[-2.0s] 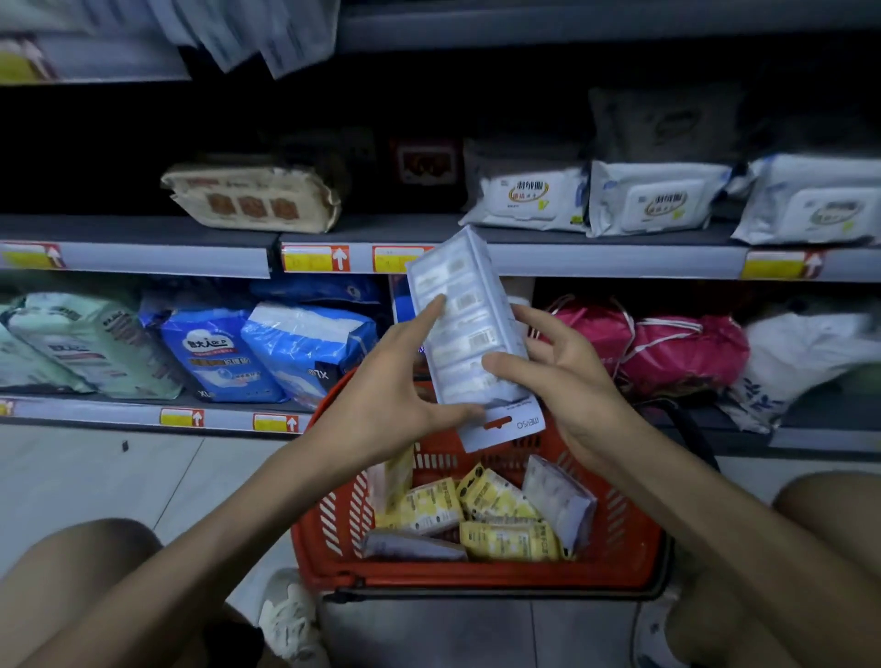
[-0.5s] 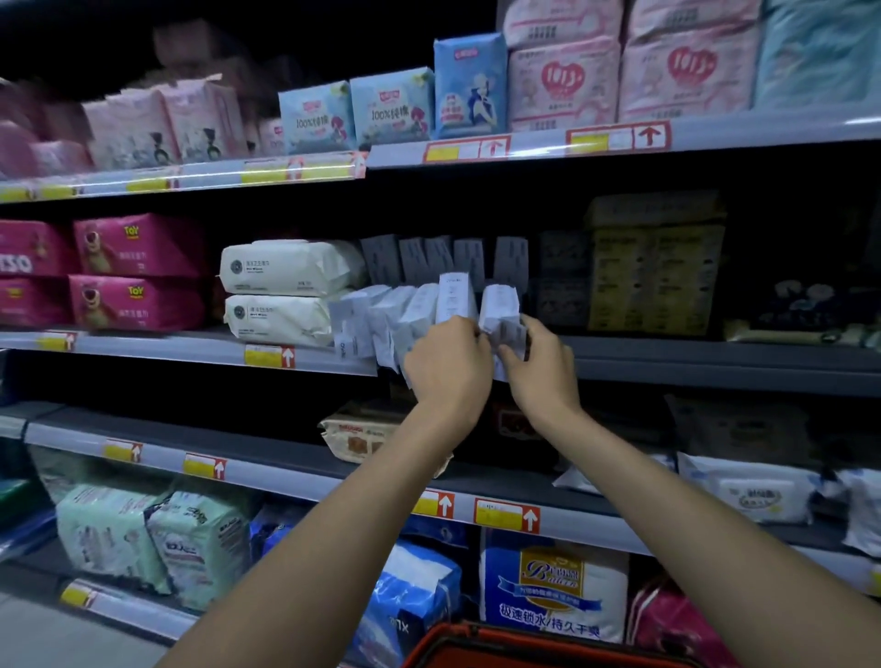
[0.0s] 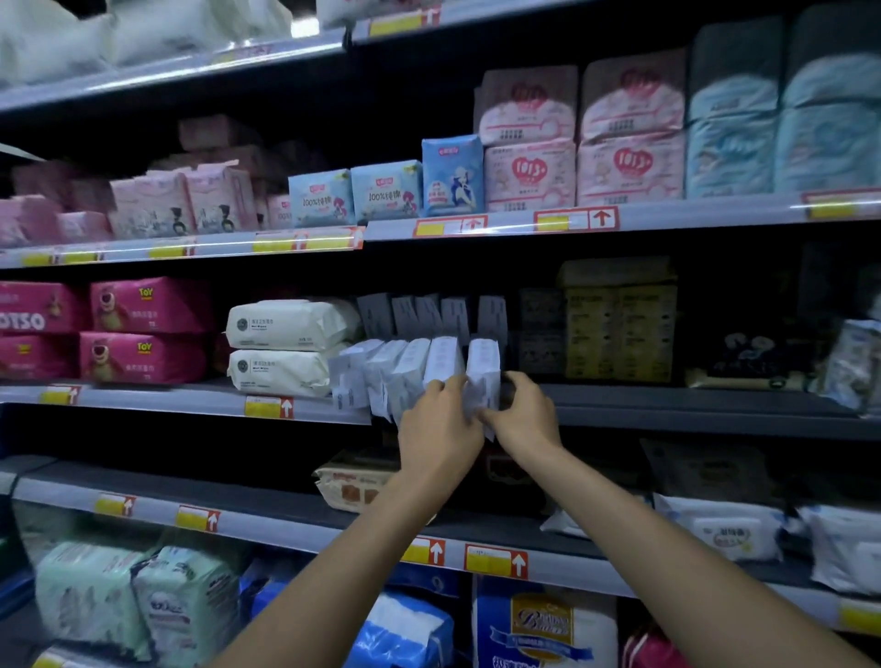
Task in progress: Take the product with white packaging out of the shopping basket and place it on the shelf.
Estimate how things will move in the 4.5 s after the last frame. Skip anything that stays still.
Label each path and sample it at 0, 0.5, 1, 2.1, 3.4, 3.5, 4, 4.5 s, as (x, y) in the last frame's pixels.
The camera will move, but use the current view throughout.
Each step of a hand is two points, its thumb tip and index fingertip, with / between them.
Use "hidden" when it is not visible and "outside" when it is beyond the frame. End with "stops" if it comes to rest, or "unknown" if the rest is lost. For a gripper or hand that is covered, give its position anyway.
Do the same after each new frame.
left hand: (471, 408)/(465, 372) (479, 432)/(467, 383) (503, 558)/(477, 488) outside outside outside outside outside
right hand: (475, 409)/(496, 383) (483, 430)/(517, 382) (522, 562)/(543, 477) outside outside outside outside outside

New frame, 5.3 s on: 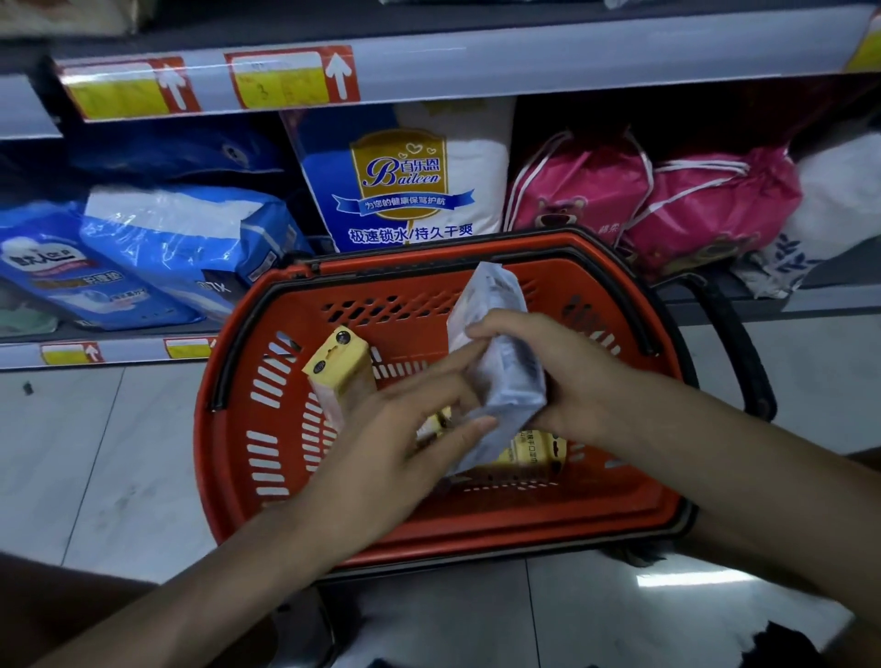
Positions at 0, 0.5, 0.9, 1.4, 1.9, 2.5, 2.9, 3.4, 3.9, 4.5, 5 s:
white tissue multipack: (496, 358) (503, 344) (469, 337) (418, 327) (343, 304) (309, 304) (323, 297) (314, 231) (288, 168) hidden hidden
left hand: (492, 420)/(482, 433) (403, 347)/(420, 355) (382, 328)/(398, 331) (412, 272)/(413, 254) (328, 264)/(369, 268) (270, 255)/(358, 253) (271, 244)/(342, 245) (293, 216)/(351, 199) (321, 363)/(245, 94) unknown
right hand: (460, 335)/(447, 348) (507, 315)/(477, 307) unknown

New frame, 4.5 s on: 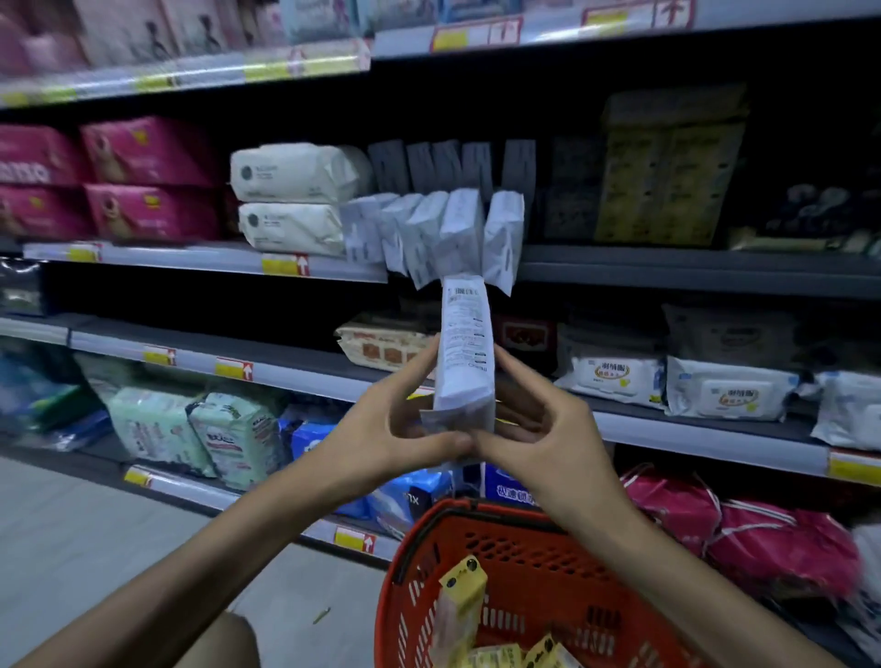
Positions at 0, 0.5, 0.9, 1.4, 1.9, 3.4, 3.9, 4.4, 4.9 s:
white tissue multipack: (464, 351) (377, 233) (357, 157) (362, 147) (361, 164) (370, 170) (370, 170) hidden hidden
left hand: (464, 438)/(452, 334) (351, 299)/(383, 216) (343, 184)/(358, 148) (351, 161)/(363, 149) (349, 184)/(349, 176) (552, 364)/(527, 273) (565, 525)/(550, 440) (517, 667)/(523, 602) outside
right hand: (463, 444)/(482, 348) (379, 301)/(395, 202) (359, 191)/(360, 137) (362, 166)/(370, 139) (377, 185)/(379, 162) (571, 383)/(578, 266) (584, 559)/(590, 456) outside/(567, 609) outside

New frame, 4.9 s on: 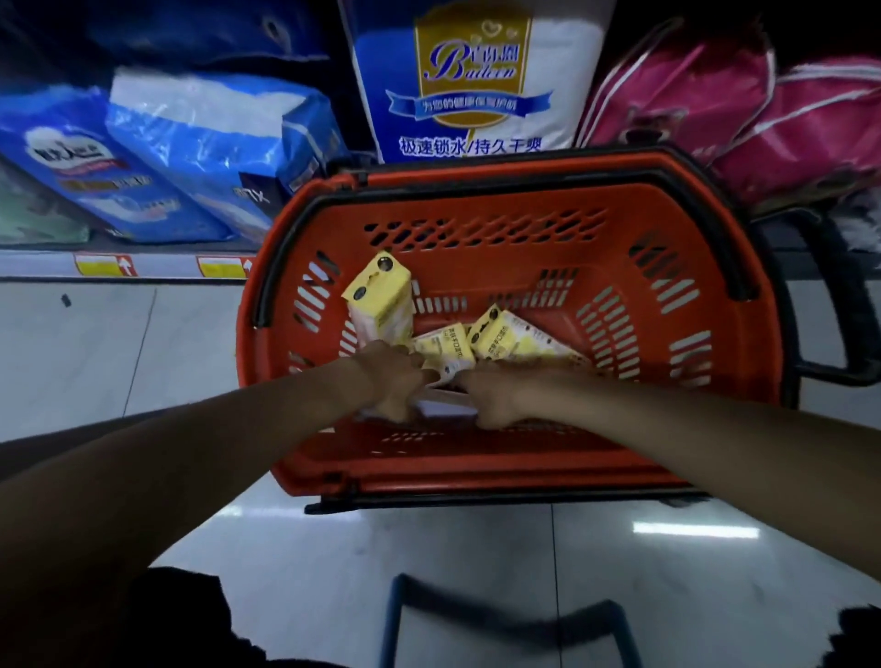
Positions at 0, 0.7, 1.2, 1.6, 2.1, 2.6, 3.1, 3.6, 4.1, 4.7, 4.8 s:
white tissue multipack: (438, 404) (444, 394) (459, 366) (494, 328) (555, 269) (555, 229) (443, 215) (427, 173) (404, 111) outside outside
left hand: (416, 418)/(435, 378) (417, 411)/(434, 381) (444, 381)/(450, 338) (470, 335)/(476, 287) (492, 229)/(474, 157) (458, 155)/(467, 209) (446, 149)/(454, 185) unknown
right hand: (479, 416)/(459, 390) (457, 416)/(451, 392) (492, 384)/(494, 365) (523, 348)/(534, 309) (604, 310)/(584, 278) (590, 279)/(591, 239) (551, 306)/(519, 212) unknown

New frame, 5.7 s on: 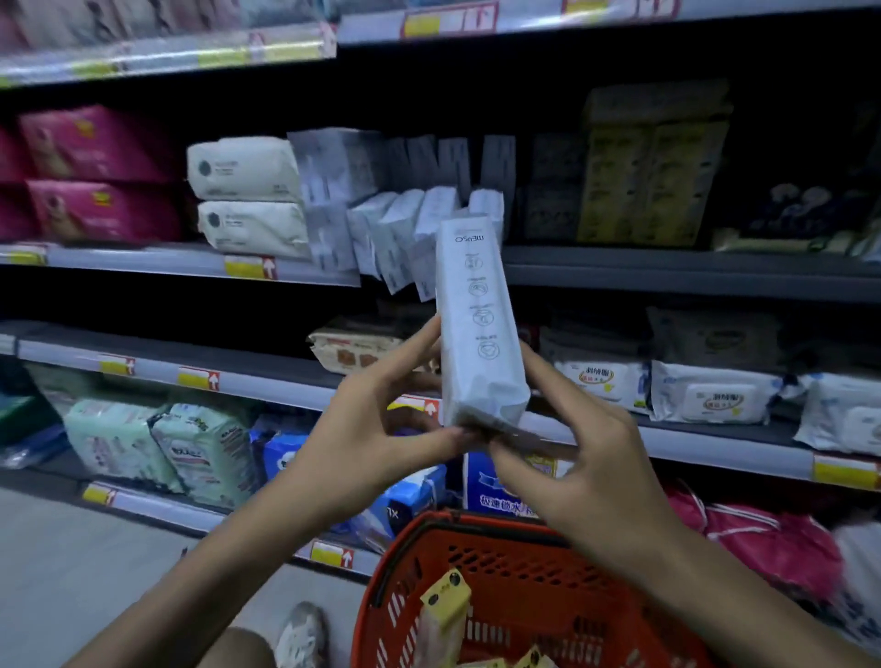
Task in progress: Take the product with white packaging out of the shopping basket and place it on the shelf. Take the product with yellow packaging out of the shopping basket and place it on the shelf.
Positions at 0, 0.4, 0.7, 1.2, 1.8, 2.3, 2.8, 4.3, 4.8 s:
white tissue multipack: (478, 324) (417, 184) (394, 130) (385, 162) (387, 170) stops
yellow wet wipes pack: (443, 618) (443, 618) (443, 618) (443, 618) (443, 618) (443, 618) (443, 618) (512, 628) (534, 611)
left hand: (475, 428)/(456, 308) (400, 253)/(403, 182) (375, 178)/(390, 131) (366, 191)/(363, 185) (401, 222)/(391, 175) (522, 390)/(510, 292) (568, 603)/(555, 513) (482, 664)/(483, 590) (538, 647)/(532, 573)
right hand: (490, 437)/(505, 327) (415, 246)/(426, 158) (383, 171)/(385, 119) (389, 176)/(403, 180) (431, 214)/(455, 165) (547, 381)/(584, 277) (593, 610)/(611, 520) outside/(547, 590) (550, 655)/(542, 575)

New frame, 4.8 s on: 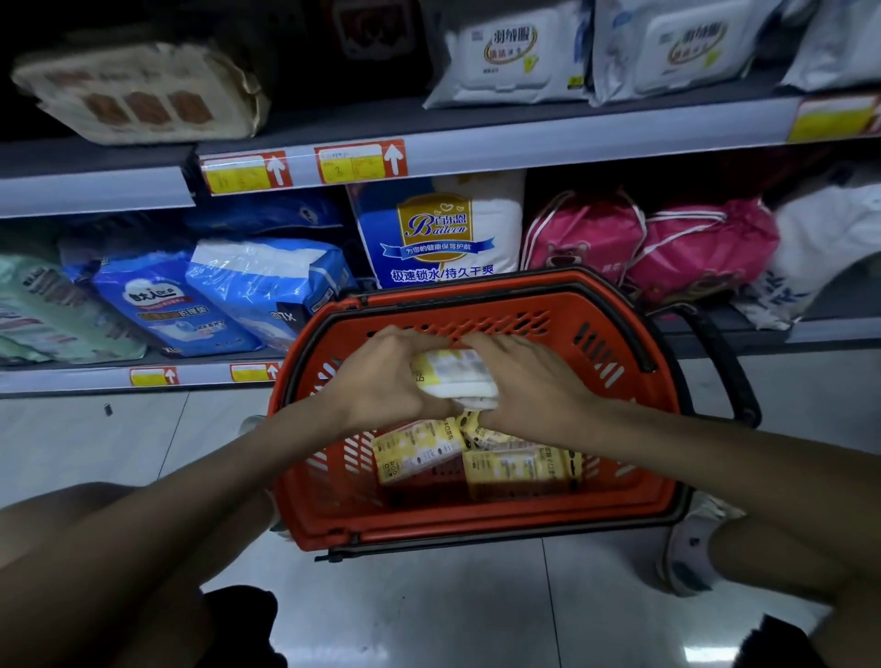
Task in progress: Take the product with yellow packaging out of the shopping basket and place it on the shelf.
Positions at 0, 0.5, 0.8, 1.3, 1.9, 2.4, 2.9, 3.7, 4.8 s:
yellow wet wipes pack: (454, 376) (481, 323) (497, 310) (535, 296) (537, 196) outside hidden outside outside
left hand: (462, 407)/(451, 338) (381, 260)/(410, 259) (435, 295)/(464, 299) (468, 296)/(480, 273) (500, 278)/(477, 222) (475, 176)/(429, 100) outside outside (483, 169)/(442, 42)
right hand: (477, 409)/(462, 337) (503, 372)/(507, 378) (509, 337)/(497, 333) (527, 272)/(505, 310) (547, 231)/(548, 199) (539, 127)/outside outside outside (544, 254)/(573, 53)

